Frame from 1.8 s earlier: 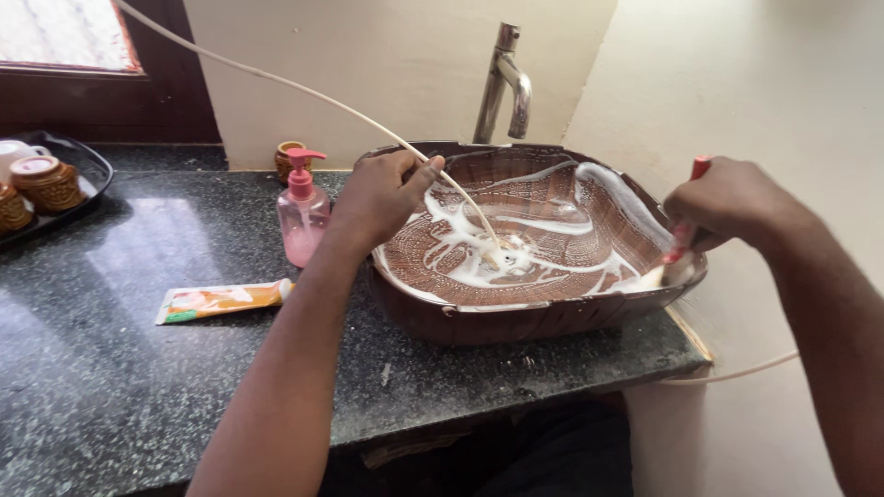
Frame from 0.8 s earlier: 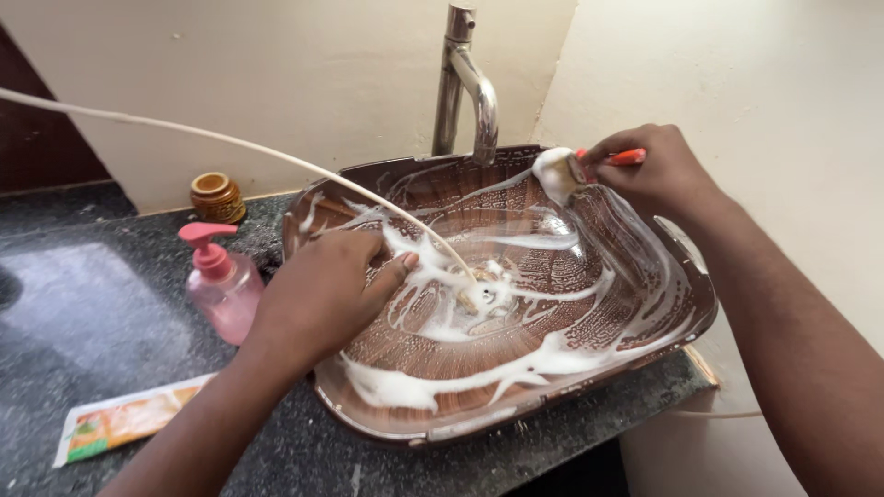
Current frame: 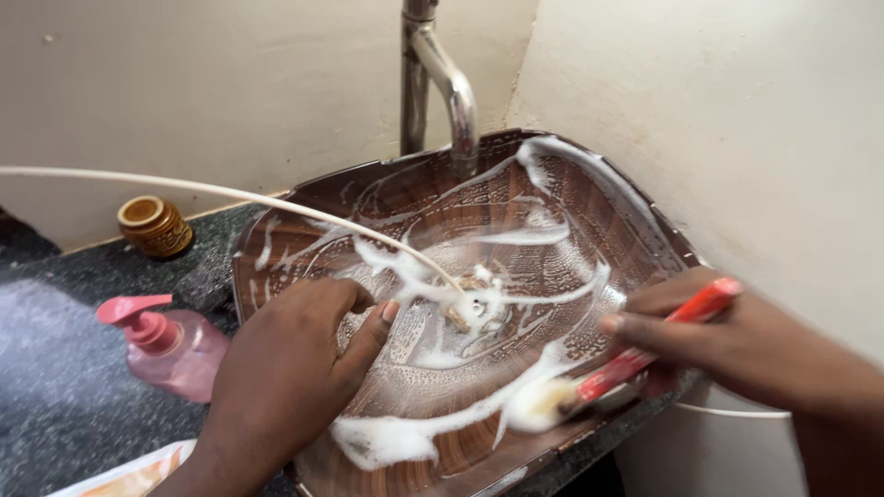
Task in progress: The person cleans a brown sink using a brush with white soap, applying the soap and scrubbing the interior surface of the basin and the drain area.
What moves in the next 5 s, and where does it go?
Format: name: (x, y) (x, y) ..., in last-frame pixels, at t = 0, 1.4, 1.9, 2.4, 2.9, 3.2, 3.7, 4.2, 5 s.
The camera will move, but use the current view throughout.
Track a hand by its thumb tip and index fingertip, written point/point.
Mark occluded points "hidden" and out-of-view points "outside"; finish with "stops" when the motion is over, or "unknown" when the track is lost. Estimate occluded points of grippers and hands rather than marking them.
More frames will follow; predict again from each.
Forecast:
red-handled paintbrush: (619, 369) (399, 326) (420, 260) (445, 327) (416, 239) (386, 281) (408, 278) (447, 244) (391, 259)
left hand: (388, 313)/(362, 308) (233, 286)/(361, 252) (366, 262)/(386, 250) (387, 250)/(381, 247) (358, 263)/(371, 230) (303, 264)/(362, 209) (313, 274)/(359, 214) (323, 277)/(376, 228) (269, 294)/(337, 205)
right hand: (602, 323)/(622, 361) (385, 307)/(380, 325) (417, 265)/(432, 267) (450, 314)/(449, 323) (403, 272)/(413, 258) (395, 332)/(384, 311) (419, 329)/(406, 313) (439, 266)/(453, 252) (399, 299)/(391, 289)

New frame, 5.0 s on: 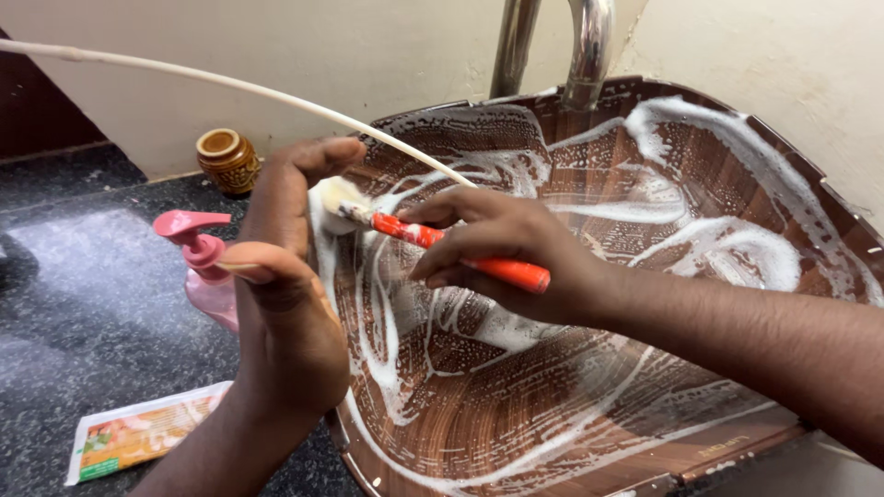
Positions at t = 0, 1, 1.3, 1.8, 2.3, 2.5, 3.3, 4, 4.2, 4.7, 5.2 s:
red-handled paintbrush: (417, 235) (457, 270) (482, 232) (475, 294) (538, 269) (532, 234) (631, 235) (512, 216) (612, 161) (495, 201) (649, 175)
thin white hose: (269, 94) (269, 94) (269, 94) (269, 94) (269, 94) (269, 94) (269, 94) (177, 160) (159, 153) (153, 175) (178, 172)
left hand: (246, 271)/(348, 162) (322, 221)/(385, 209) (359, 224)/(393, 219) (358, 218)/(395, 219) (422, 235)/(399, 224) (419, 253)/(408, 229) (441, 272)/(404, 231) (425, 283)/(407, 223) (428, 283)/(407, 225) (426, 276)/(404, 239) (431, 275)/(405, 247)
right hand: (429, 284)/(419, 272) (475, 295)/(459, 292) (502, 281)/(492, 252) (488, 258)/(485, 289) (509, 213)/(535, 268) (495, 211)/(528, 233) (587, 200)/(618, 236) (542, 254)/(514, 240) (603, 200)/(592, 187) (480, 236)/(463, 230) (622, 200)/(636, 203)

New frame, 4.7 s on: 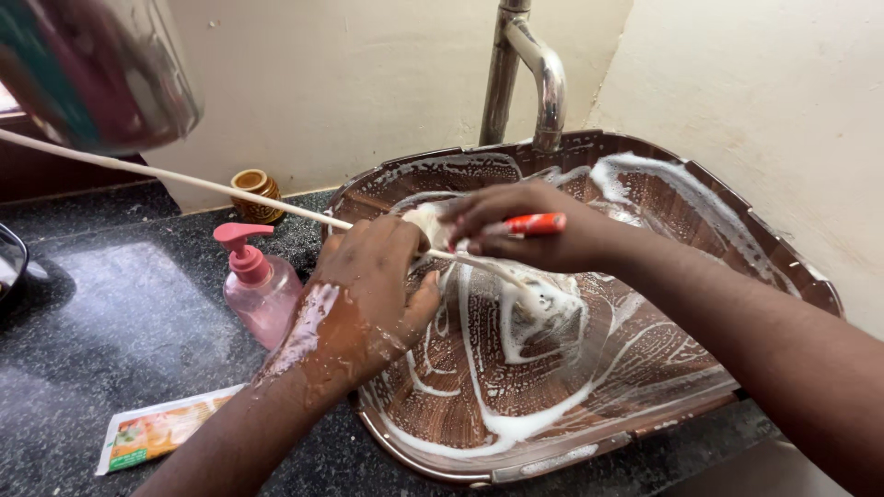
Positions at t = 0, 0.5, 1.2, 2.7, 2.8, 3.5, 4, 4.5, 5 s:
red-handled paintbrush: (483, 225) (608, 205) (620, 207) (600, 252) (601, 253) (597, 252) (597, 299) (551, 263) (626, 262)
thin white hose: (262, 200) (280, 197) (306, 194) (295, 98) stops
left hand: (430, 282)/(412, 254) (435, 281)/(414, 260) (435, 283)/(417, 263) (436, 291)/(418, 267) (438, 293)/(421, 267) (439, 300)/(418, 277) (435, 298)/(414, 281) (422, 281)/(413, 276) (432, 282)/(417, 274)
right hand: (472, 252)/(459, 248) (587, 225)/(600, 228) (593, 214)/(623, 233) (551, 261)/(563, 255) (553, 264)/(570, 264) (554, 257)/(573, 267) (544, 302)/(564, 327) (544, 286)/(542, 290) (618, 274)/(614, 269)

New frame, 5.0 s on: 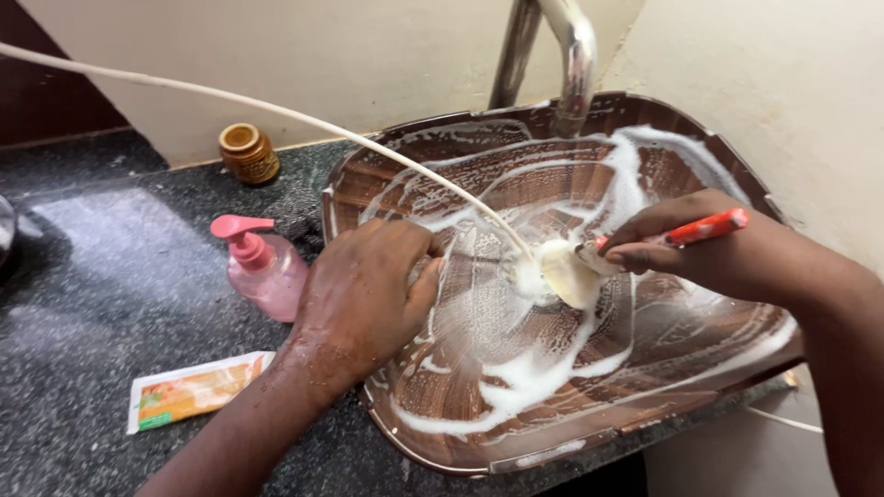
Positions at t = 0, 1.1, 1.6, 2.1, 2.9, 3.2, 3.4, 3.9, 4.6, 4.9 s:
red-handled paintbrush: (628, 247) (633, 225) (648, 249) (618, 307) (606, 334) (549, 288) (545, 280) (719, 265) (589, 195) (580, 189)
left hand: (437, 270)/(421, 259) (437, 278)/(428, 223) (443, 277)/(434, 225) (441, 278)/(430, 231) (441, 280)/(425, 252) (438, 281)/(423, 253) (440, 281)/(424, 256) (442, 279)/(425, 256) stops
right hand: (620, 260)/(616, 251) (608, 237)/(613, 249) (626, 257)/(638, 275) (607, 318)/(613, 330) (601, 364)/(595, 368) (538, 315)/(523, 283) (531, 306)/(515, 289) (693, 286)/(690, 287) (614, 215)/(556, 200) (597, 205)/(560, 184)

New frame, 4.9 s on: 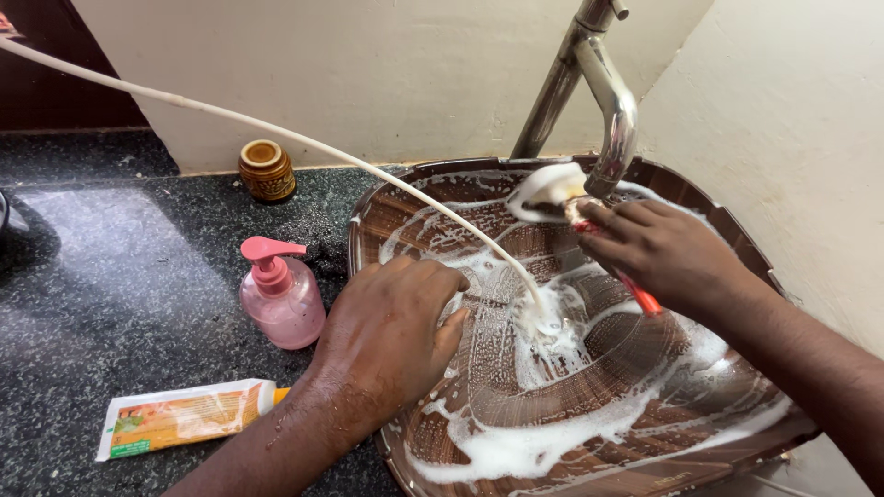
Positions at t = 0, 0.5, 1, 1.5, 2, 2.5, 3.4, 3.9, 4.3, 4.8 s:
red-handled paintbrush: (597, 239) (683, 225) (781, 299) (728, 390) (484, 305) (441, 276) (503, 415) (445, 285) (497, 244) (431, 295)
left hand: (462, 323)/(450, 299) (460, 325)/(448, 298) (458, 325)/(447, 295) (476, 292)/(458, 285) (334, 217)/(422, 237) (303, 236)/(403, 233) (373, 258)/(419, 193) (407, 283)/(420, 199) (405, 293)/(421, 209) (403, 313)/(425, 211)
right hand: (611, 256)/(577, 231) (672, 247)/(676, 233) (758, 292)/(765, 298) (684, 375)/(703, 402) (467, 271)/(453, 309) (407, 277)/(411, 270) (493, 456)/(477, 451) (450, 306)/(440, 274) (479, 264)/(490, 257) (430, 318)/(418, 289)

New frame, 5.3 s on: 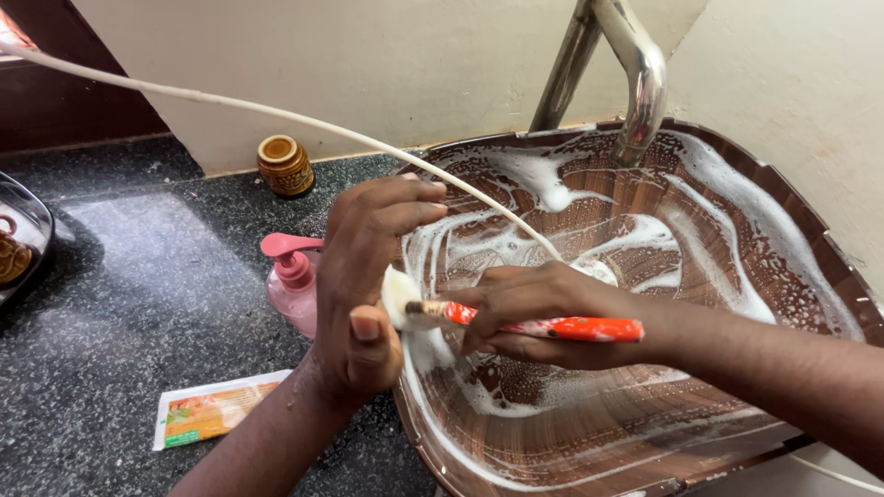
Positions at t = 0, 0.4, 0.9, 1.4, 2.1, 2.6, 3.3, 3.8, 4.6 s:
red-handled paintbrush: (497, 322) (523, 248) (505, 220) (510, 264) (572, 367) (508, 270) (552, 267) (612, 316) (672, 222)
left hand: (355, 313)/(436, 211) (349, 313)/(427, 212) (357, 330)/(429, 213) (366, 335)/(429, 219) (367, 320)/(430, 221) (382, 309)/(433, 235) (376, 303)/(434, 237) (384, 292)/(438, 236) (375, 285)/(434, 232)
right hand: (489, 365)/(480, 353) (508, 279)/(498, 271) (484, 253)/(480, 245) (505, 309)/(499, 308) (576, 407)/(584, 416) (517, 289)/(515, 290) (536, 285)/(546, 276) (598, 348)/(621, 348) (662, 229)/(661, 228)

